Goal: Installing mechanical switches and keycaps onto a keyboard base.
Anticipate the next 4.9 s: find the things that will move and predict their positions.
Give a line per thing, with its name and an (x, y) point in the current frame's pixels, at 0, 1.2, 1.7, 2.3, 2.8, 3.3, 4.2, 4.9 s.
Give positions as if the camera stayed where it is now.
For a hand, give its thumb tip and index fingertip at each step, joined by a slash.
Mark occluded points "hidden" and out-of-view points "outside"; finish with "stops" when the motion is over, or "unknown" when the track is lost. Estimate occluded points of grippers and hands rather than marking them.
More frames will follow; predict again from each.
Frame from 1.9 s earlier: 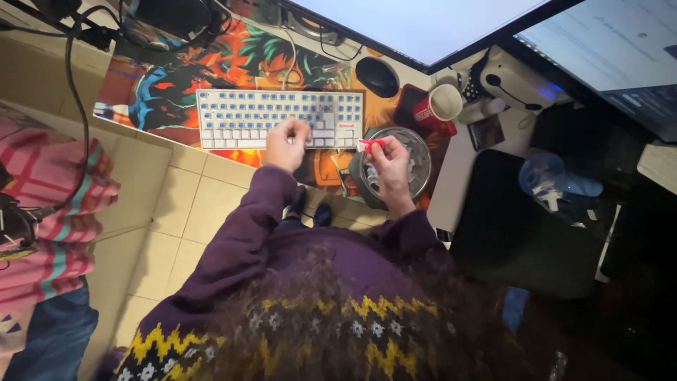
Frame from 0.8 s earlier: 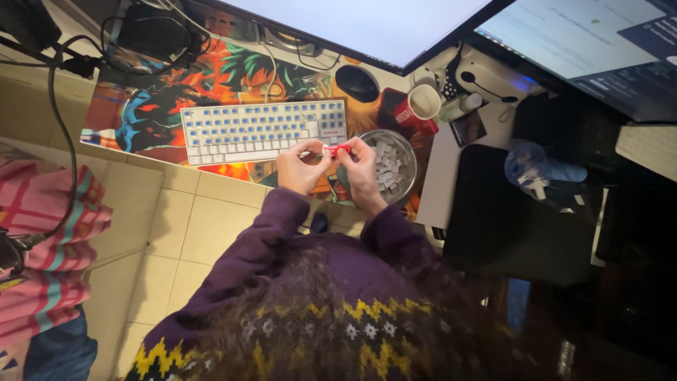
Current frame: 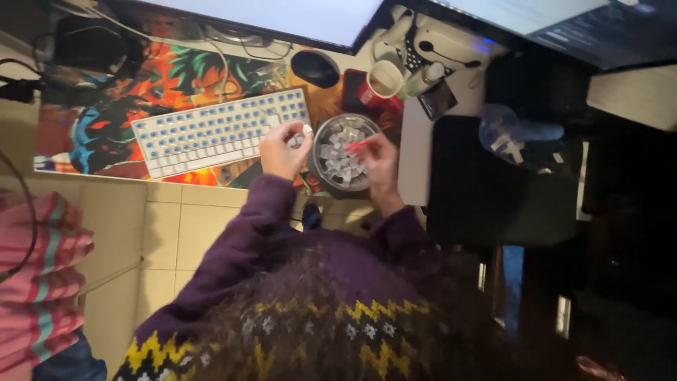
red keycap puller: (357, 147) (294, 122) (300, 131) (328, 76) (353, 147) (361, 167) (311, 137) (323, 135)
small white keycap: hidden hidden hidden (317, 76) (341, 149) (340, 160) hidden hidden
left hand: (310, 132)/(304, 127) (271, 184)/(248, 152) (287, 165)/(275, 104) (283, 123)/(292, 94) (337, 155)/(337, 145) (343, 160)/(338, 157) (298, 186)/(278, 149) (307, 179)/(292, 118)
right hand: (357, 145)/(360, 146) (295, 124)/(296, 121) (304, 133)/(301, 132) (330, 71)/(332, 77) (355, 144)/(354, 145) (363, 163)/(365, 164) (310, 136)/(313, 135) (325, 135)/(324, 134)

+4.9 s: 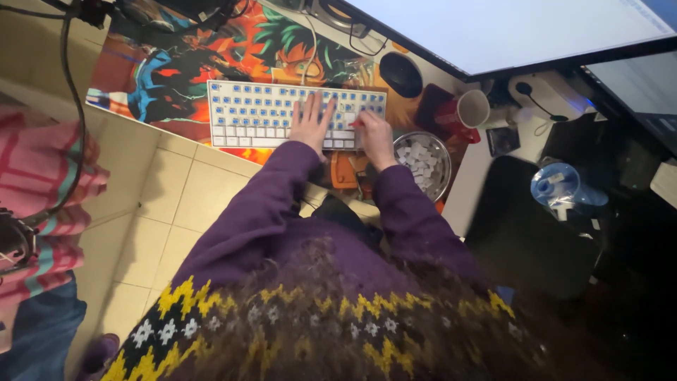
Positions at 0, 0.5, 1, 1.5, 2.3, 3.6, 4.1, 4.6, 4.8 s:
red keycap puller: (357, 124) (355, 127) (358, 123) (380, 111) (356, 125) (357, 123) hidden hidden hidden
left hand: (326, 163)/(331, 97) (325, 144)/(342, 88) (351, 135)/(352, 120) (342, 139)/(340, 101) (327, 154)/(335, 91) (350, 129)/(354, 120) (350, 128)/(351, 118) (350, 123)/(348, 122) (347, 127)/(348, 123)
right hand: (359, 125)/(358, 124) (359, 128)/(359, 127) (360, 125)/(360, 123) (374, 113)/(376, 112) (361, 125)/(360, 121) (362, 126)/(359, 122) (363, 129)/(359, 122) stops

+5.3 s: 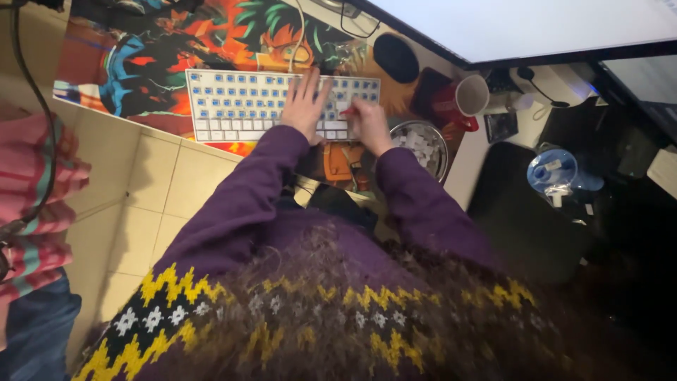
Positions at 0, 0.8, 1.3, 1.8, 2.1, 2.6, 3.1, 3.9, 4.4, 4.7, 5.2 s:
red keycap puller: (348, 112) (384, 98) (380, 112) (355, 122) (350, 124) (383, 93) (389, 167) (424, 190) (384, 151) (335, 133) (323, 136)
long white shift keycap: (335, 125) (335, 125) (335, 125) (335, 125) (335, 125) (368, 85) (372, 165) (406, 168) hidden hidden hidden
left hand: (325, 144)/(328, 79) (325, 145)/(323, 75) (344, 122)/(347, 97) (308, 149)/(311, 83) (309, 143)/(315, 78) (321, 122)/(328, 71) (378, 172)/(384, 162) (411, 184)/(407, 159) (345, 168)/(343, 147) (292, 149)/(287, 137) (317, 124)/(319, 114)
right hand: (350, 115)/(354, 111) (373, 101)/(383, 93) (375, 113)/(377, 110) (349, 121)/(356, 123) (344, 121)/(350, 126) (380, 89)/(385, 103) (387, 167)/(389, 177) (425, 187)/(423, 196) (378, 147)/(383, 158) (330, 129)/(338, 142) (325, 140)/(327, 133)

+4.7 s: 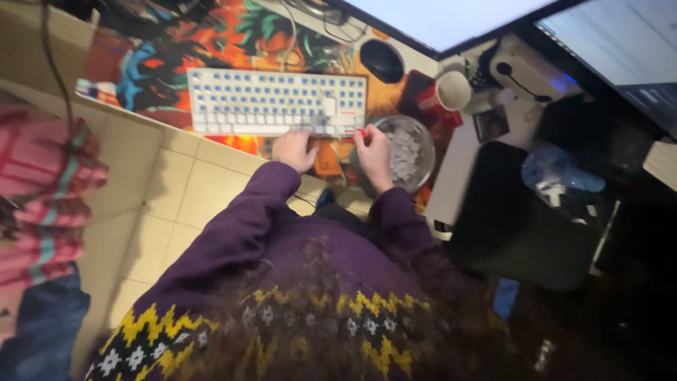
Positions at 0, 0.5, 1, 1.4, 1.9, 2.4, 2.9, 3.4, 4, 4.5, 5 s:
red keycap puller: (360, 133) (348, 137) (343, 132) (374, 144) (428, 195) (434, 172) (372, 136) (356, 135) (345, 141) (382, 109) (366, 125)
large white enter keycap: (330, 106) (330, 106) (346, 106) (355, 91) (432, 154) hidden hidden hidden hidden hidden hidden
small white keycap: hidden hidden hidden hidden hidden hidden hidden hidden hidden (371, 103) (352, 123)
left hand: (318, 150)/(313, 139) (340, 126)/(342, 117) (343, 117)/(341, 115) (336, 105)/(333, 90) (373, 155)/(389, 134) (357, 163)/(358, 152) (304, 169)/(298, 154) (303, 167)/(296, 110) (323, 136)/(339, 94) (325, 170)/(336, 101) (337, 139)/(335, 120)
right hand: (355, 130)/(363, 142) (349, 141)/(351, 134) (339, 140)/(342, 134) (366, 145)/(369, 135) (424, 195)/(429, 205) (426, 166)/(430, 174) (367, 134)/(371, 141) (348, 131)/(354, 138) (341, 136)/(348, 142) (389, 103)/(386, 114) (371, 121)/(363, 124)

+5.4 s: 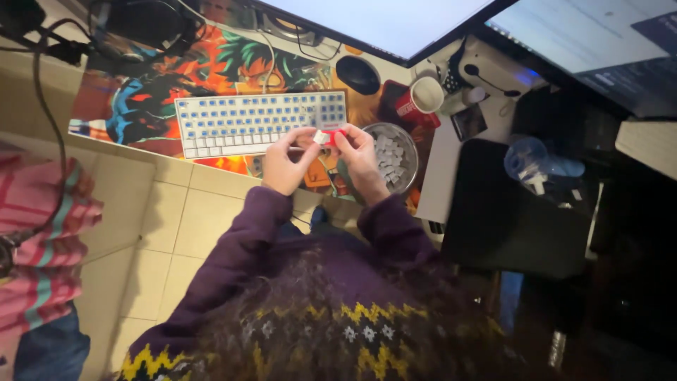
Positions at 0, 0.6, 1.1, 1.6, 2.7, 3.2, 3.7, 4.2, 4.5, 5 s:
white mechanical keyboard: (262, 124) (262, 124) (262, 124) (262, 124) (262, 124) (208, 130) (212, 119) (235, 116) (224, 115) (218, 131)
red keycap puller: (333, 138) (342, 141) (339, 143) (413, 149) (335, 144) (329, 131) (324, 138) (328, 145) (336, 154) (317, 154)
small white keycap: (322, 138) (327, 143) (325, 143) (342, 146) hidden hidden hidden hidden hidden hidden
left hand: (316, 146)/(313, 132) (327, 148)/(323, 134) (327, 150)/(319, 136) (343, 152)/(342, 136) (233, 178)/(226, 165) (196, 151)/(178, 143) (201, 143)/(183, 138) (202, 116)/(177, 110) (191, 130)/(158, 108) (244, 165)/(234, 118)
right hand: (334, 134)/(327, 138) (339, 140)/(340, 147) (340, 142)/(341, 148) (413, 144)/(408, 146) (334, 142)/(331, 146) (330, 126)/(329, 133) (323, 132)/(323, 136) (326, 140)/(326, 143) (334, 148)/(338, 158) (319, 153)/(321, 151)

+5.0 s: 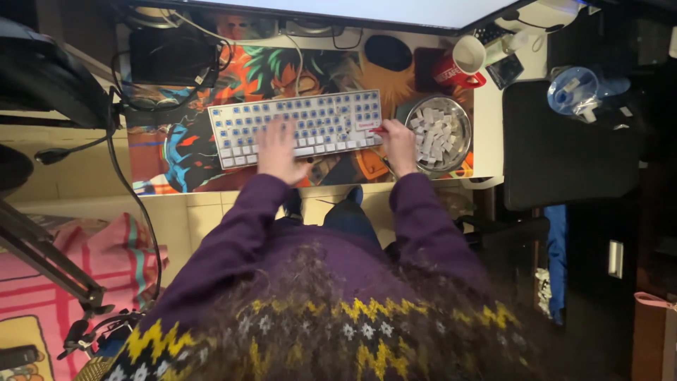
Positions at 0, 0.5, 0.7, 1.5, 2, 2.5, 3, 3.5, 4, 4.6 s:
red keycap puller: (379, 130) (368, 132) (364, 133) (417, 71) (358, 102) (316, 134) (321, 150) (354, 145) (440, 171) (502, 164)
small white keycap: hidden hidden hidden (400, 71) (349, 110) (301, 141) (288, 137) (286, 143) (390, 157) hidden
left hand: (309, 163)/(289, 117) (346, 159)/(349, 98) (344, 156)/(352, 97) (356, 162)/(350, 95) (312, 144)/(309, 133) (309, 148)/(297, 137) (293, 142)/(283, 131) (289, 148)/(280, 137) (388, 160)/(386, 153) (415, 172)/(416, 150)
right hand: (380, 129)/(382, 125) (371, 143)/(370, 132) (366, 136)/(365, 129) (413, 70)/(414, 76) (357, 105)/(353, 106) (316, 133)/(316, 136) (317, 146)/(320, 149) (359, 141)/(357, 146) (442, 169)/(437, 172) (505, 160)/(499, 164)

